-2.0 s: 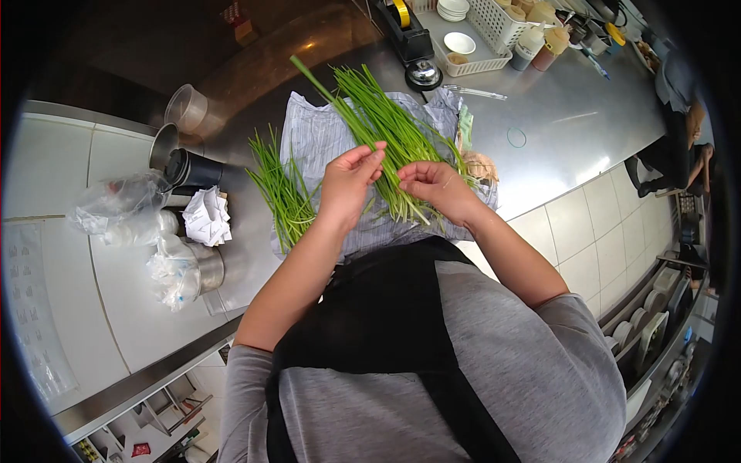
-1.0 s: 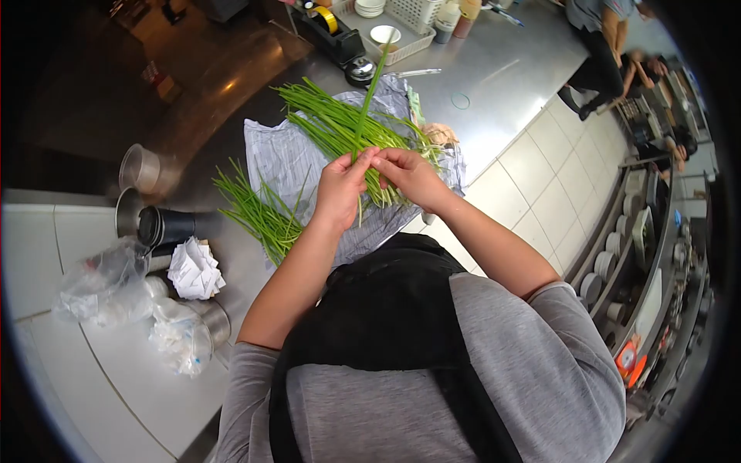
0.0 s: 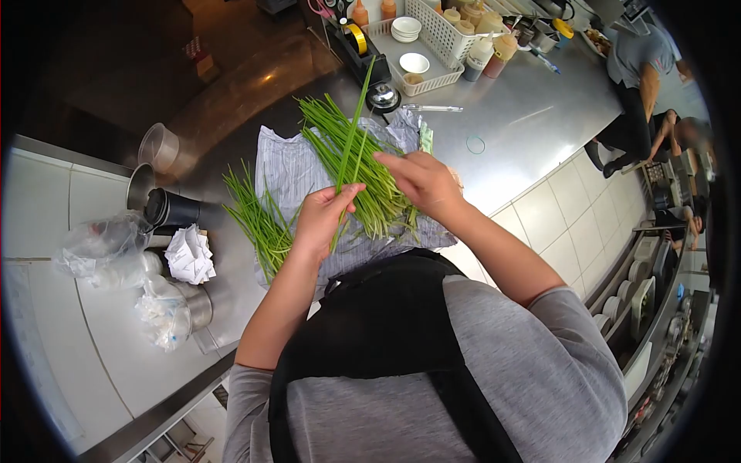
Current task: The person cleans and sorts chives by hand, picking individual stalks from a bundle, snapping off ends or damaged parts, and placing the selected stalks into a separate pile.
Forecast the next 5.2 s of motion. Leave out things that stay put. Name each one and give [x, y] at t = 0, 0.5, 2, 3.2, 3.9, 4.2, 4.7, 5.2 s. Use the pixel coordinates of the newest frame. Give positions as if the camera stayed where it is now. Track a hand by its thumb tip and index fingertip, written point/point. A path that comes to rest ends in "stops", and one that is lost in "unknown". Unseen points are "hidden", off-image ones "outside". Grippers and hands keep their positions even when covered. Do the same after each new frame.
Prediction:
green chive stalk: [350, 141] [304, 178] hidden hidden hidden hidden hidden hidden
green chive stalk: hidden hidden [324, 167] [296, 176] hidden hidden hidden hidden
green chive stalk: hidden hidden hidden hidden hidden [363, 132] [322, 165] [303, 174]
left hand: [353, 186]/[361, 187] [322, 206]/[327, 206] [362, 185]/[356, 168] [318, 204]/[318, 192] [299, 233]/[289, 219] [381, 179]/[381, 176] [352, 170]/[353, 169] [351, 179]/[355, 173]
right hand: [398, 170]/[385, 148] [392, 189]/[387, 183] [380, 192]/[378, 193] [411, 183]/[405, 176] [392, 179]/[399, 177] [389, 196]/[387, 196] [427, 169]/[422, 171] [429, 186]/[424, 178]

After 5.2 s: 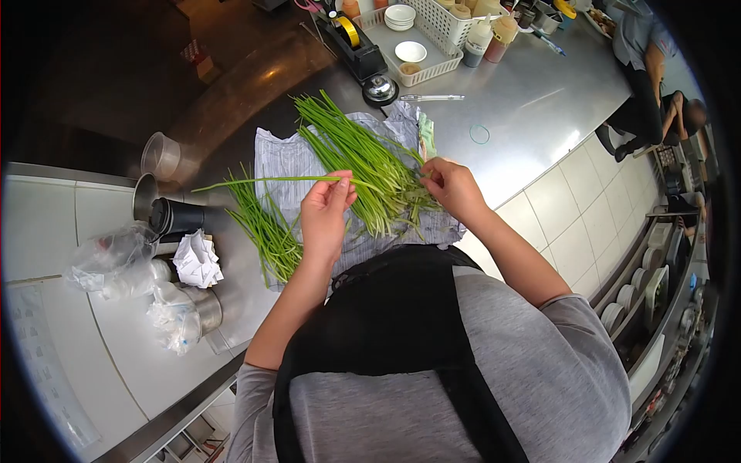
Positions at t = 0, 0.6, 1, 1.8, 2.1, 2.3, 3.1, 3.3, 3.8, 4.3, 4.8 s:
green chive stalk: [295, 178] [324, 186] [319, 214] hidden hidden hidden hidden hidden hidden hidden hidden
green chive stalk: hidden hidden hidden hidden hidden hidden hidden [330, 182] [336, 176] [350, 181] [338, 189]
left hand: [345, 180]/[349, 173] [313, 209]/[330, 211] [309, 229]/[323, 230] [287, 235]/[277, 218] [352, 202]/[360, 196] [374, 191]/[382, 186] [356, 206]/[349, 192] [352, 207]/[349, 197] [359, 188]/[365, 191] [374, 190]/[372, 184] [353, 198]/[343, 186]
right hand: [429, 182]/[424, 173] [420, 180]/[415, 167] [406, 153]/[403, 147] [364, 199]/[370, 192] [366, 195]/[365, 195] [383, 186]/[379, 185] [373, 203]/[375, 195] [370, 198]/[375, 195] [388, 185]/[387, 185] [399, 187]/[394, 189] [433, 189]/[436, 183]

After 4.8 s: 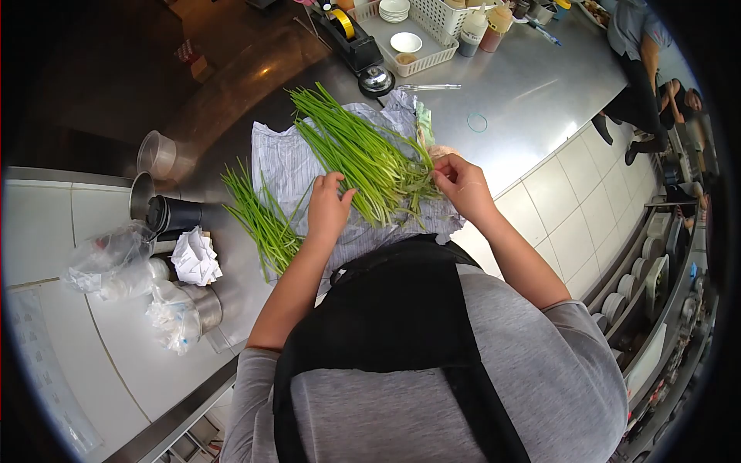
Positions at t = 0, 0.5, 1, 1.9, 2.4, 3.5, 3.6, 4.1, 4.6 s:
green chive stalk: [336, 179] [336, 181] [312, 142] [263, 220] hidden hidden hidden hidden hidden
green chive stalk: hidden hidden hidden hidden hidden [329, 151] [331, 175] [289, 190] [267, 229]
left hand: [351, 189]/[341, 177] [349, 189]/[341, 182] [330, 169]/[331, 161] [255, 217]/[255, 211] [321, 224]/[317, 210] [356, 178]/[361, 175] [357, 178]/[362, 177] [314, 211]/[317, 212] [282, 237]/[274, 238]
right hand: [432, 177]/[435, 170] [418, 172]/[417, 158] [365, 211]/[366, 213] [364, 205]/[370, 200] [362, 211]/[369, 202] [395, 173]/[391, 176] [403, 165]/[399, 170] [423, 156]/[415, 156] [393, 185]/[388, 181]

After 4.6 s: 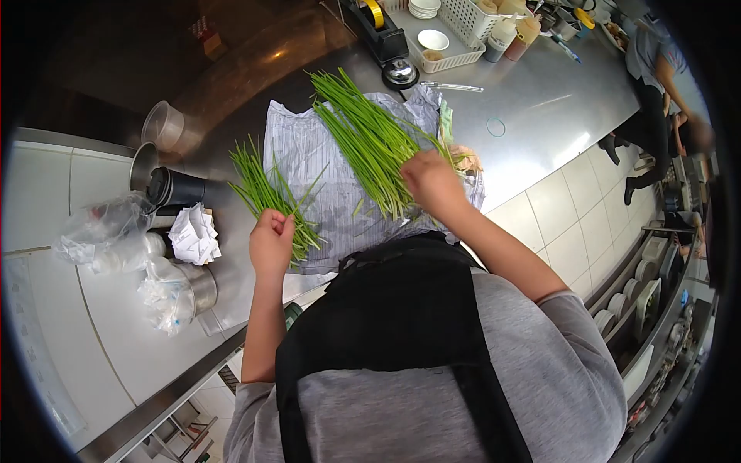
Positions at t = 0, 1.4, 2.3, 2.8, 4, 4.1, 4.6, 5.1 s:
green chive stalk: hidden [350, 126] [279, 205] hidden hidden hidden hidden hidden
green chive stalk: hidden hidden hidden [351, 138] [457, 112] [437, 117] [379, 118] [272, 202]
left hand: [291, 220]/[283, 221] [379, 150]/[389, 148] [300, 222]/[280, 204] [382, 178]/[385, 179] [408, 183]/[406, 166] [418, 166]/[416, 153] [396, 146]/[399, 145] [275, 197]/[260, 186]
right hand: [411, 178]/[407, 174] [414, 175]/[412, 181] [380, 182]/[385, 176] [386, 170]/[384, 169] [455, 145]/[450, 147] [442, 154]/[436, 155] [406, 176]/[401, 170] [378, 183]/[385, 179]

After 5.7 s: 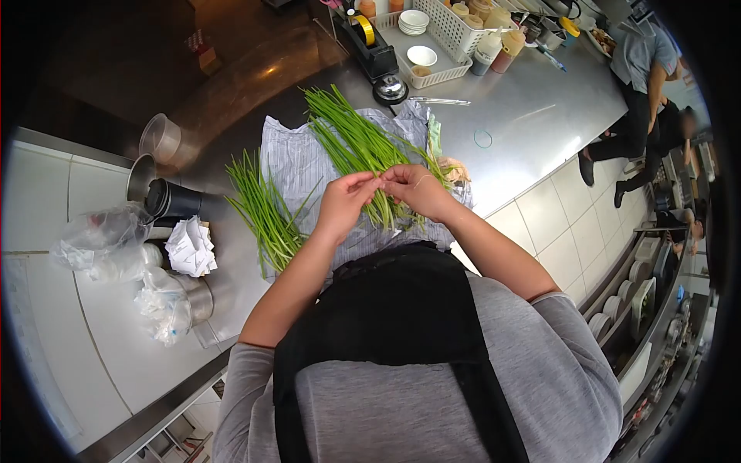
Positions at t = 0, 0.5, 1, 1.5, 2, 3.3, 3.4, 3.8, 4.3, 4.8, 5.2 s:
green chive stalk: [365, 156] [365, 142] [358, 139] [358, 140] [363, 147] [379, 163] [385, 163] [383, 164] [370, 177] [335, 157] [331, 162]
left hand: [374, 182]/[375, 177] [380, 165]/[381, 159] [376, 163]/[376, 150] [374, 166]/[370, 152] [383, 173]/[379, 160] [395, 177]/[392, 177] [397, 178]/[396, 177] [403, 182]/[401, 178] [394, 184]/[393, 182] [338, 159]/[343, 161] [338, 169]/[339, 170]
right hand: [380, 185]/[381, 188] [394, 186]/[392, 186] [420, 162]/[417, 165] [408, 182]/[411, 173] [403, 178]/[399, 182] [447, 182]/[440, 173] [447, 181]/[441, 173] [433, 175]/[428, 169] [402, 176]/[398, 177] [430, 145]/[425, 148] [396, 180]/[401, 173]

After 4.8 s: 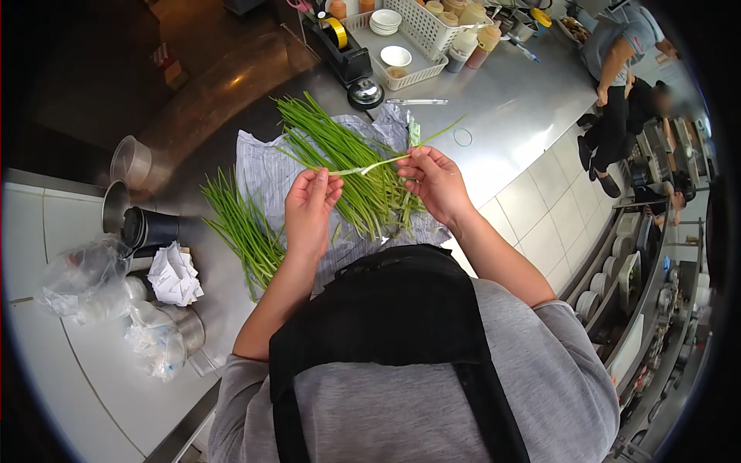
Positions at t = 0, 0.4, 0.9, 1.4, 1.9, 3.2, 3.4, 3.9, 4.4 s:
green chive stalk: [318, 171] [315, 177] [331, 189] [337, 216] hidden hidden hidden hidden hidden
green chive stalk: hidden hidden hidden hidden hidden [353, 168] [343, 159] [350, 144] [330, 196]
left hand: [322, 174]/[327, 175] [322, 184]/[323, 185] [341, 192]/[346, 190] [362, 220]/[361, 223] [256, 242]/[245, 240] [375, 191]/[378, 179] [358, 172]/[357, 167] [357, 186]/[348, 169] [312, 222]/[309, 211]
right hand: [415, 151]/[411, 154] [381, 188]/[384, 180] [373, 186]/[368, 191] [372, 196]/[357, 191] [419, 185]/[417, 177] [394, 207]/[392, 200] [393, 218]/[393, 213] [398, 171]/[390, 163] [389, 152]/[367, 136]

